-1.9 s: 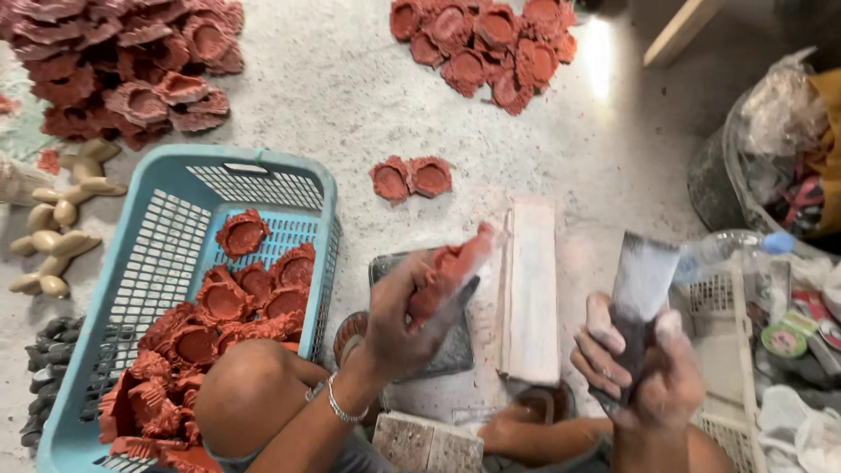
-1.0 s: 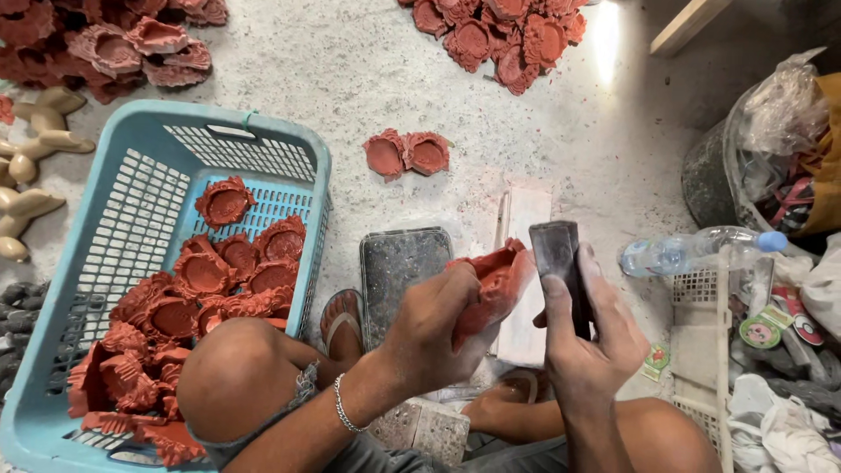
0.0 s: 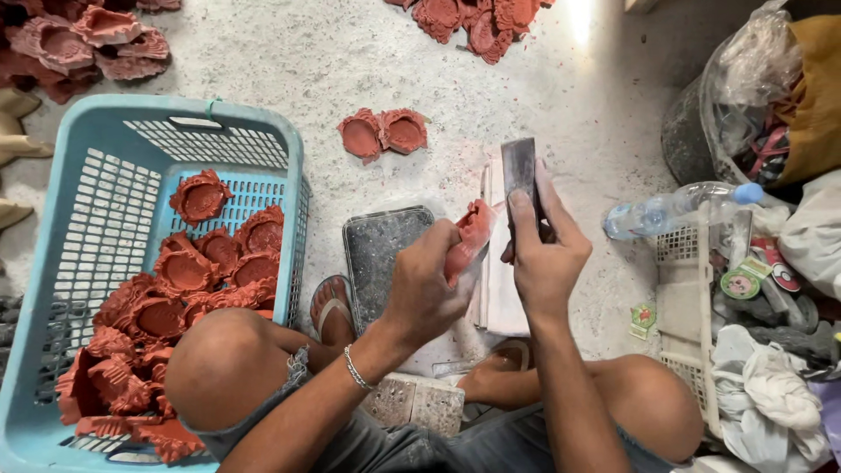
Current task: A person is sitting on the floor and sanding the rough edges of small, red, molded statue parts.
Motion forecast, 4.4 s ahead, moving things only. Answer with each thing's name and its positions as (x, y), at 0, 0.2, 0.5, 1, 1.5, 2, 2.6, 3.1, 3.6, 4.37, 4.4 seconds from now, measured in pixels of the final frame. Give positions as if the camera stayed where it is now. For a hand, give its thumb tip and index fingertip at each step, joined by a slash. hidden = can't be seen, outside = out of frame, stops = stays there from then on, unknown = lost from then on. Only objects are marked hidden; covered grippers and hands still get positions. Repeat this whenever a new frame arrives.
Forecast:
red molded statue part: (469, 240) (469, 235) (463, 234) (469, 252) (466, 257) (457, 258) (451, 246) (446, 236) (474, 265) (459, 240) (460, 245)
folded dark sandpaper: (522, 194) (520, 190) (518, 209) (597, 247) (556, 250) (519, 258) (494, 244) (487, 255) (524, 223) (499, 261) (507, 252)
left hand: (471, 262)/(459, 255) (472, 256)/(457, 250) (472, 252)/(455, 244) (475, 269)/(448, 273) (475, 274)/(448, 276) (474, 273)/(451, 273) (468, 258)/(448, 258) (463, 248)/(441, 249) (479, 285)/(458, 274) (469, 268)/(447, 268) (471, 271)/(450, 270)
right hand: (520, 195)/(541, 167) (517, 188)/(537, 161) (514, 207)/(536, 185) (607, 235)/(620, 190) (559, 261)/(586, 222) (514, 282)/(514, 240) (501, 265)/(481, 251) (489, 273)/(478, 282) (520, 253)/(525, 206) (500, 283)/(504, 241) (502, 278)/(505, 236)

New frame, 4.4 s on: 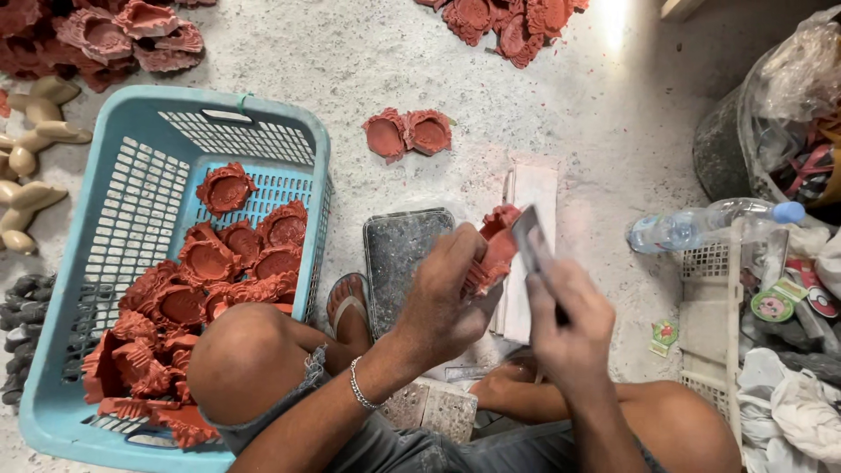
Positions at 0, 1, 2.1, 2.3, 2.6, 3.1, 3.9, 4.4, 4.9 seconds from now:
red molded statue part: (491, 248) (490, 239) (487, 244) (479, 245) (476, 243) (478, 235) (485, 239) (473, 231) (481, 223)
folded dark sandpaper: (539, 258) (529, 224) (518, 239) (512, 236) (511, 236) (514, 246) (539, 250) (512, 261) (604, 283)
left hand: (502, 274)/(481, 273) (494, 267)/(482, 258) (487, 267)/(485, 255) (477, 256)/(480, 250) (479, 263)/(476, 252) (483, 260)/(476, 251) (486, 262)/(470, 261) (489, 251)/(470, 254) (483, 253)/(447, 251)
right hand: (531, 283)/(537, 241) (519, 235)/(519, 201) (516, 257)/(500, 227) (513, 262)/(500, 234) (512, 255)/(499, 223) (518, 265)/(506, 274) (544, 260)/(535, 221) (519, 280)/(507, 241) (586, 321)/(616, 255)

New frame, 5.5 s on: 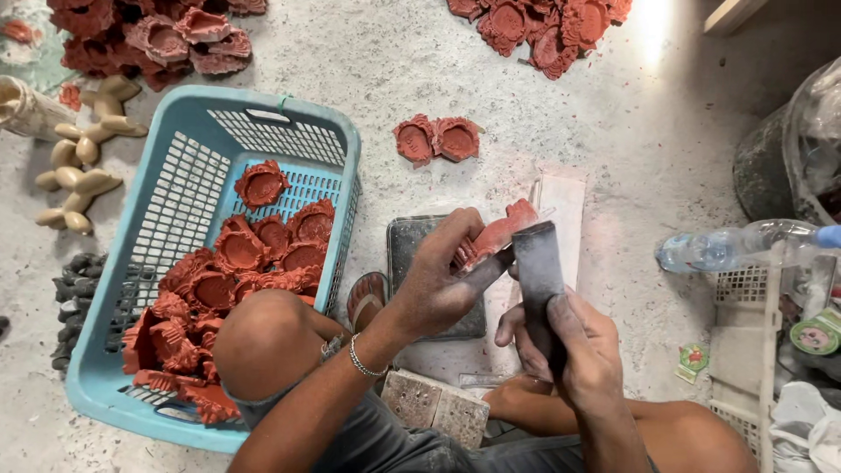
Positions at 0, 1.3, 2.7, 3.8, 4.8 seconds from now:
red molded statue part: (497, 236) (497, 239) (506, 253) (497, 236) (489, 231)
folded dark sandpaper: (541, 289) (532, 289) (537, 272) (526, 296) (515, 262)
left hand: (507, 255)/(473, 260) (497, 265)/(488, 249) (513, 267)/(509, 256) (484, 276)/(479, 261) (488, 250)/(486, 240)
right hand: (556, 302)/(513, 284) (552, 299)/(523, 259) (561, 279)/(517, 250) (520, 319)/(528, 287) (509, 279)/(502, 257)

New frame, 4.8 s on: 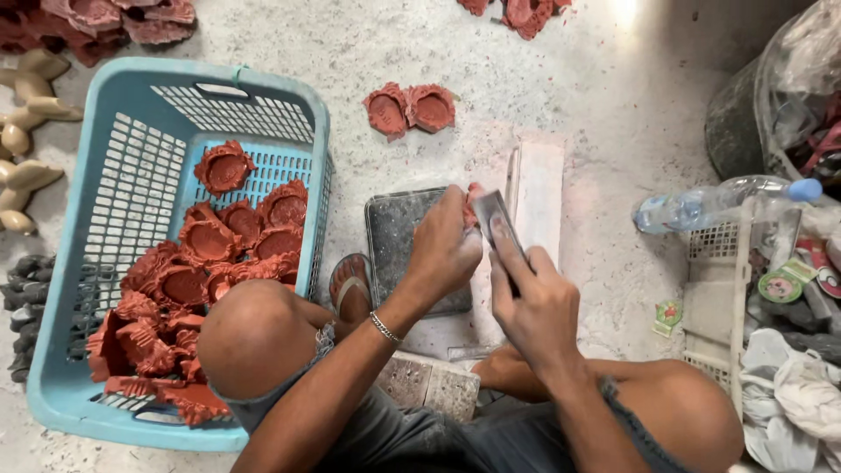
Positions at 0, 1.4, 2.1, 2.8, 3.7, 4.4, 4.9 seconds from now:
red molded statue part: (472, 206) (512, 248) (483, 219) (498, 234) (506, 237) (506, 243) (513, 252)
folded dark sandpaper: (501, 238) (600, 213) (542, 228) (551, 253) (562, 247) (553, 254) (573, 258)
left hand: (472, 226)/(469, 215) (477, 229)/(504, 206) (503, 235)/(483, 229) (511, 259)/(491, 240) (498, 261)/(500, 239) (503, 265)/(502, 243) (509, 273)/(506, 257)
right hand: (495, 255)/(488, 233) (561, 241)/(570, 203) (536, 245)/(549, 203) (559, 240)/(535, 263) (572, 212)/(550, 262) (559, 225)/(545, 264) (581, 238)/(565, 272)

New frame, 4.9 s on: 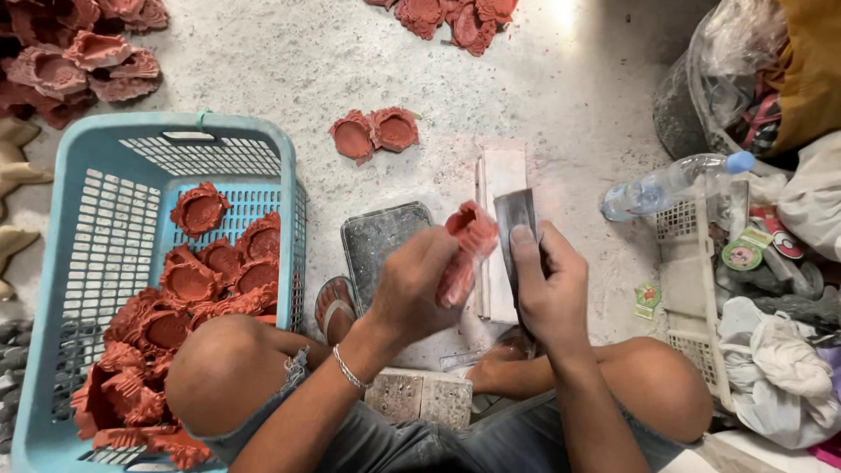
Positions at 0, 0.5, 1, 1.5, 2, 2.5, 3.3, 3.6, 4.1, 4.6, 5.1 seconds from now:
red molded statue part: (467, 252) (475, 262) (468, 263) (465, 255) (464, 253) (457, 246) (446, 253) (443, 251) (432, 248) (454, 252) (459, 247)
folded dark sandpaper: (519, 250) (537, 241) (527, 235) (521, 231) (539, 270) (516, 270) (624, 295) (564, 298) (508, 286) (497, 246) (500, 242)
left hand: (466, 272)/(460, 257) (458, 289)/(471, 263) (448, 290)/(462, 274) (449, 285)/(459, 260) (448, 284)/(453, 262) (452, 272)/(451, 243) (446, 277)/(423, 269) (458, 267)/(430, 264) (437, 264)/(422, 250) (453, 278)/(453, 253) (463, 268)/(457, 246)
right hand: (522, 230)/(515, 263) (543, 220)/(541, 262) (529, 214)/(528, 257) (521, 210)/(523, 252) (543, 246)/(530, 286) (519, 250)/(518, 292) (637, 269)/(600, 300) (570, 275)/(560, 303) (511, 266)/(520, 305) (501, 224)/(490, 268) (498, 214)/(494, 262)

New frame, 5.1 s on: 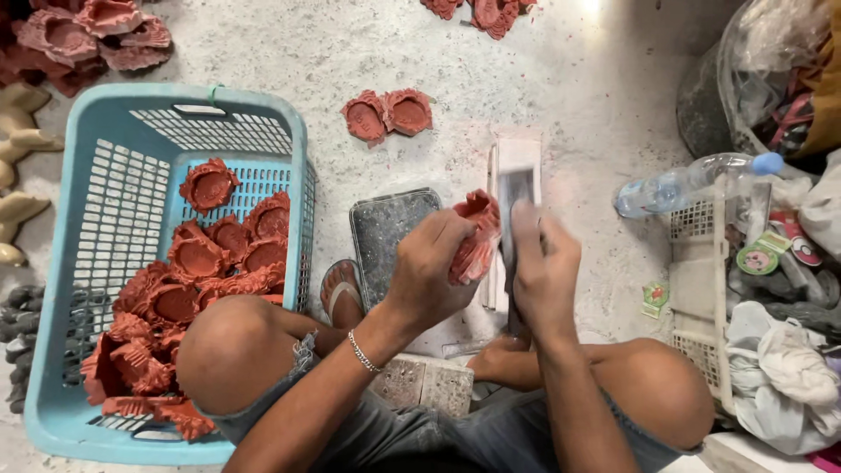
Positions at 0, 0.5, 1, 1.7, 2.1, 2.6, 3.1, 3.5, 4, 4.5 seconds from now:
red molded statue part: (476, 236) (481, 239) (482, 244) (470, 241) (463, 235) (467, 227) (465, 238) (456, 217) (456, 213) (448, 211)
folded dark sandpaper: (519, 234) (526, 232) (585, 276) (515, 276) (502, 294) (492, 250) (486, 243) (484, 251) (483, 243) (481, 292)
left hand: (478, 258)/(474, 236) (492, 258)/(481, 238) (492, 262)/(472, 252) (483, 256)/(466, 242) (468, 253)/(456, 236) (471, 250)/(467, 225) (471, 255)/(466, 235) (458, 243)/(452, 219) (458, 231)/(451, 216) (448, 222)/(440, 222)
right hand: (519, 206)/(511, 254) (530, 197)/(513, 249) (601, 242)/(560, 287) (495, 301)/(532, 225) (501, 332)/(498, 267) (486, 288)/(476, 247) (496, 249)/(472, 217) (487, 258)/(458, 258) (490, 256)/(467, 239) (489, 308)/(466, 279)

